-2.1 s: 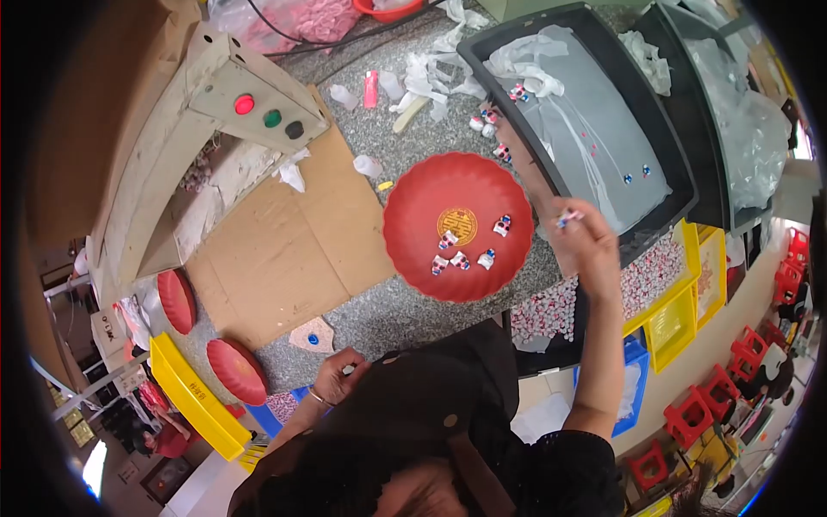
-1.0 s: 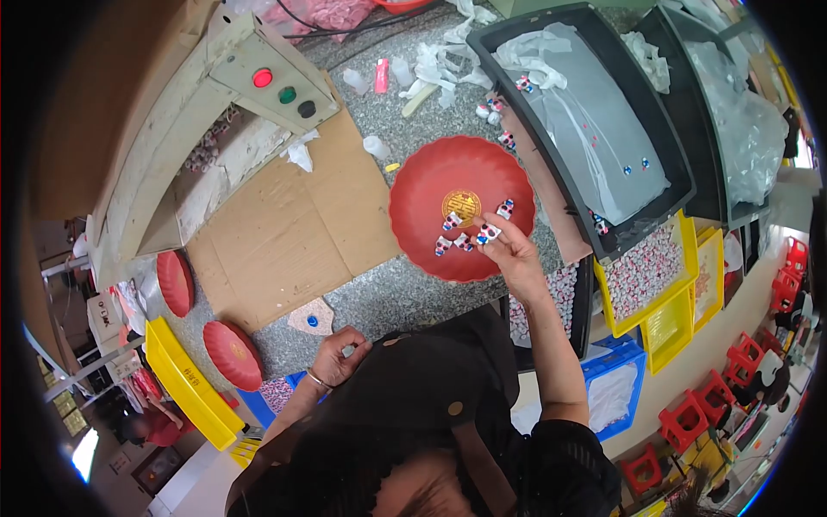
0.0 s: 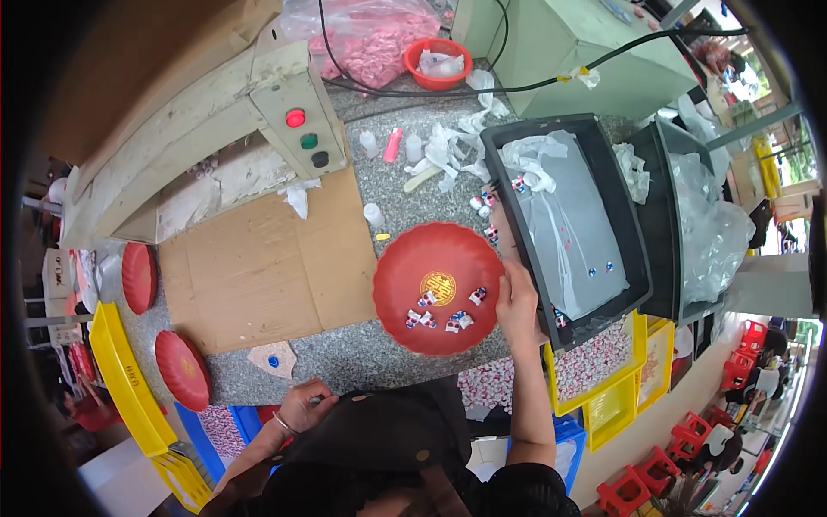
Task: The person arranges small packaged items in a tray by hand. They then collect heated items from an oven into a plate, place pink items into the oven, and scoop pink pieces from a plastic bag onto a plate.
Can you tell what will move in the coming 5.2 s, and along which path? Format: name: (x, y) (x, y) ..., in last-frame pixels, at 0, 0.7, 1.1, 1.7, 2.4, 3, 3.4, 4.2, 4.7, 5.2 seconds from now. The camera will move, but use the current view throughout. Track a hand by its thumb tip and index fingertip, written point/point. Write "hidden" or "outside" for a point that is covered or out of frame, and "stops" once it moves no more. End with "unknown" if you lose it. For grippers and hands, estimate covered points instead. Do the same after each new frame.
small white, pink and blue toy figure: (491, 234) (491, 234) (491, 234) (487, 225) (384, 285) (370, 279) (363, 311) (343, 324) (355, 334) (403, 359)
bunch of small white, pink and blue toy figures: (483, 202) (483, 202) (483, 202) (483, 202) (478, 205) (434, 268) (407, 307) (398, 319) (401, 317) (429, 371)
left hand: (335, 401)/(328, 401) (356, 365)/(351, 364) (477, 241)/(473, 237) (490, 232)/(487, 217) (388, 297)/(390, 277) (390, 284)/(392, 275) (394, 323)/(389, 307) (370, 334)/(367, 316) (380, 345)/(381, 327) (397, 364)/(415, 350)
right hand: (506, 279)/(507, 263) (495, 239)/(501, 229) (497, 282)/(514, 265) (504, 292)/(516, 273) (464, 204)/(486, 192) (416, 280)/(420, 252) (391, 332)/(391, 282) (418, 317)/(387, 301) (421, 307)/(390, 303) (412, 312)/(392, 308)

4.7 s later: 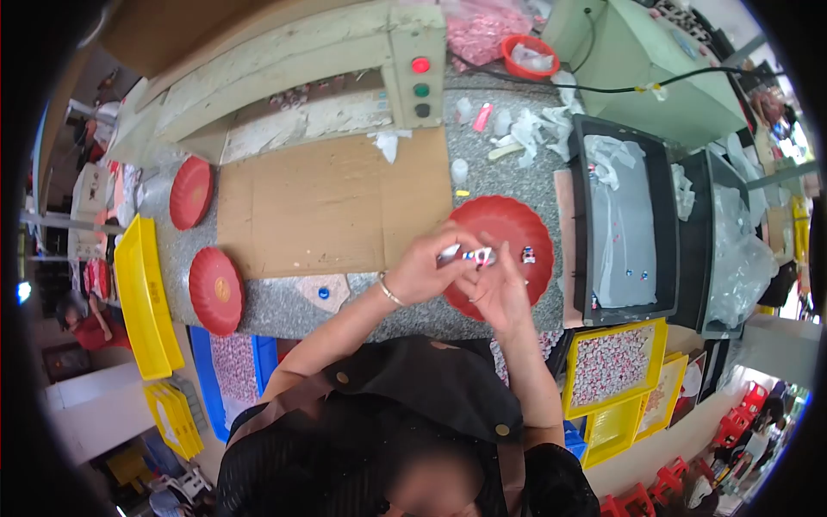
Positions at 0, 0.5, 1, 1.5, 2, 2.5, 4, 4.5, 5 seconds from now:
small white, pink and blue toy figure: (450, 252) (486, 288) (498, 365) (562, 403) (622, 406) hidden hidden hidden hidden
bunch of small white, pink and blue toy figures: (481, 256) (490, 321) (495, 368) (558, 403) (617, 407) hidden hidden hidden hidden
left hand: (470, 267)/(477, 249) (476, 293)/(500, 278) (476, 322)/(491, 315) (532, 377)/(544, 372) (543, 337)/(561, 333) (542, 334)/(558, 336) (197, 468)/(184, 474) (119, 344)/(114, 350) (204, 319)/(191, 326)
right hand: (509, 244)/(480, 236) (492, 253)/(474, 247) (517, 368)/(510, 356) (573, 414)/(573, 401) (630, 411)/(632, 401) (782, 304)/(776, 289) unknown

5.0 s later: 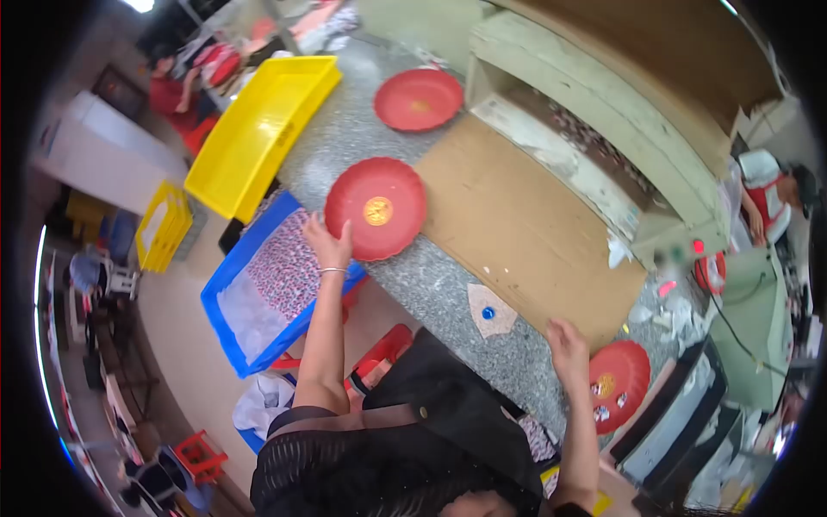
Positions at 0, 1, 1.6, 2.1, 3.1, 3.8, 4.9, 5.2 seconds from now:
red scalloped plate with gold emblem: (376, 208) (521, 202) stops
pile of white and pink toy heads: (588, 140) (588, 140) (576, 159) (581, 156) (525, 203) (525, 203) (517, 209) (522, 197)
left hand: (343, 222)/(322, 213) (540, 101)/(533, 83) (596, 125)/(592, 118) (593, 127)/(592, 127) (538, 117)/(539, 98) (579, 125)/(578, 117) (538, 183)/(537, 188) (536, 158)/(542, 126)
right hand: (551, 331)/(554, 320) (640, 166)/(650, 166) (601, 120)/(604, 124) (602, 133)/(601, 133) (655, 179)/(650, 171) (627, 147)/(626, 145) (551, 187)/(555, 179) (563, 173)/(589, 155)

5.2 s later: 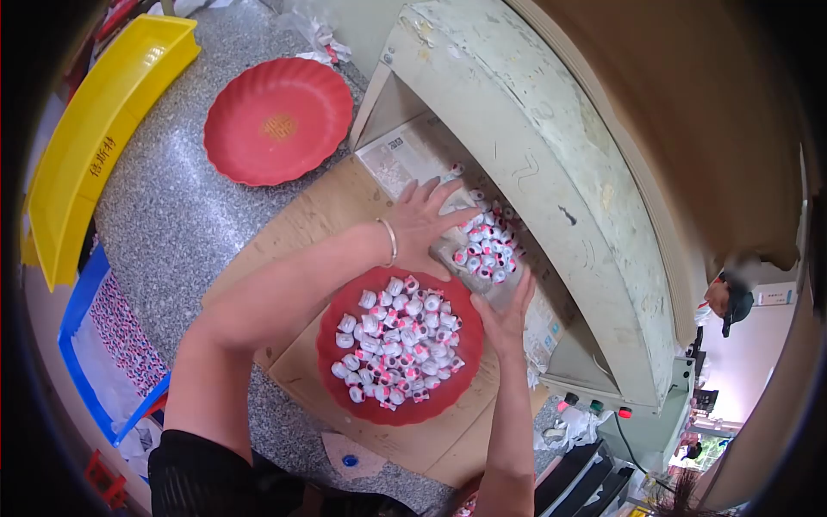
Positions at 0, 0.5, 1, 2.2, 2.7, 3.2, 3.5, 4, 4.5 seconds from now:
pile of white and pink toy heads: (398, 343) (398, 343) (398, 343) (398, 343) (398, 343) (398, 343) (398, 343) (389, 318) (402, 332)
left hand: (447, 275)/(472, 218) (480, 258)/(504, 208) (515, 208)/(521, 203) (451, 200)/(458, 184) (493, 111)/(490, 93) (514, 147)/(512, 129) (536, 172)/(537, 156) (491, 321)/(493, 301) (384, 255)/(409, 247)
right hand: (482, 293)/(527, 270) (496, 236)/(521, 225) (525, 210)/(524, 207) (508, 240)/(514, 230) (547, 180)/(558, 173) (539, 164)/(542, 158) (550, 182)/(546, 173) (493, 322)/(488, 301) (506, 309)/(512, 292)

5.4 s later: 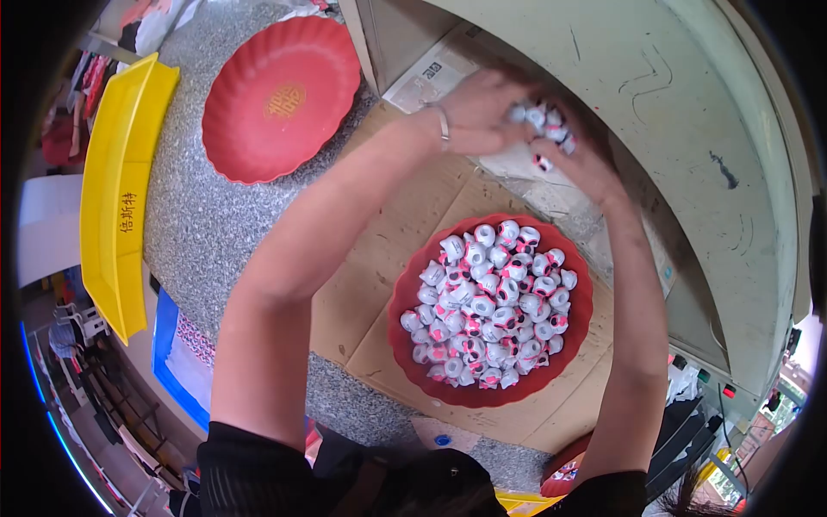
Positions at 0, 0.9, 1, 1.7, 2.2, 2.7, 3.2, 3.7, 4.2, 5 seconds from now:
red scalloped plate with gold emblem: (491, 310) (491, 310) (491, 310) (491, 310) (499, 322) (491, 297) (497, 347) (498, 508) (452, 461) outside
pile of white and pink toy heads: (490, 305) (490, 305) (490, 305) (501, 318) (496, 314) (489, 291) (494, 330) (502, 512) (469, 466) (494, 463)
left hand: (525, 119)/(537, 88) (529, 150)/(535, 129) (531, 140)/(536, 124) (523, 344)/(540, 321) (560, 168)/(569, 163) (463, 315)/(477, 294) (446, 337)/(435, 309) outside outside outside
right hand: (546, 134)/(558, 106) (571, 155)/(579, 133) (579, 147)/(590, 128) (584, 301)/(600, 272) (570, 386)/(597, 356) (527, 385)/(540, 354) (527, 455)/(566, 424) outside (447, 486)/(447, 483) outside

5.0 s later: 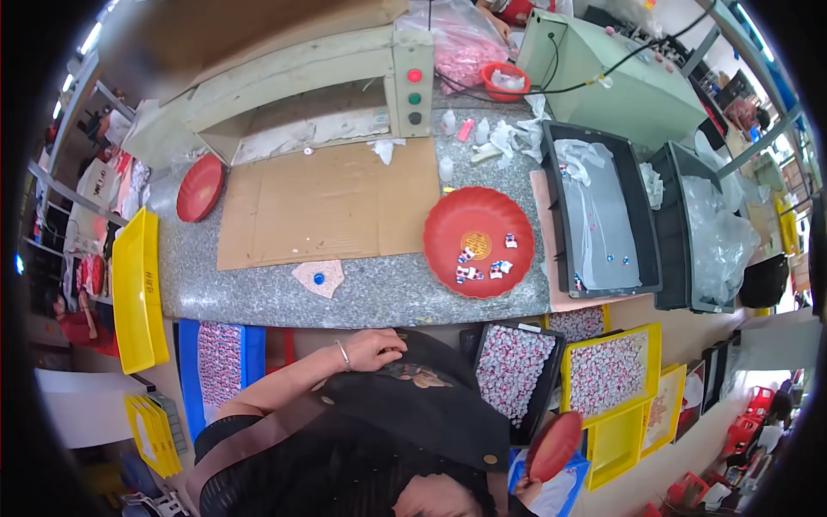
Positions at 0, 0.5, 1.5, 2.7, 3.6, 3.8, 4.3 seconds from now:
red scalloped plate with gold emblem: (554, 447) (617, 385) (398, 289) (356, 293) (519, 464) (587, 418) (503, 264)
left hand: (398, 355)/(402, 350) (330, 331)/(338, 333) (305, 100)/(298, 92) (307, 148)/(306, 143) (480, 388)/(480, 383) (441, 378)/(446, 371) (342, 334)/(353, 326)
right hand: (551, 465)/(551, 462) (523, 444)/(527, 428) (392, 280)/(411, 270) (389, 309)/(402, 292) (481, 479)/(483, 474) (547, 442)/(557, 432) (510, 312)/(519, 292)

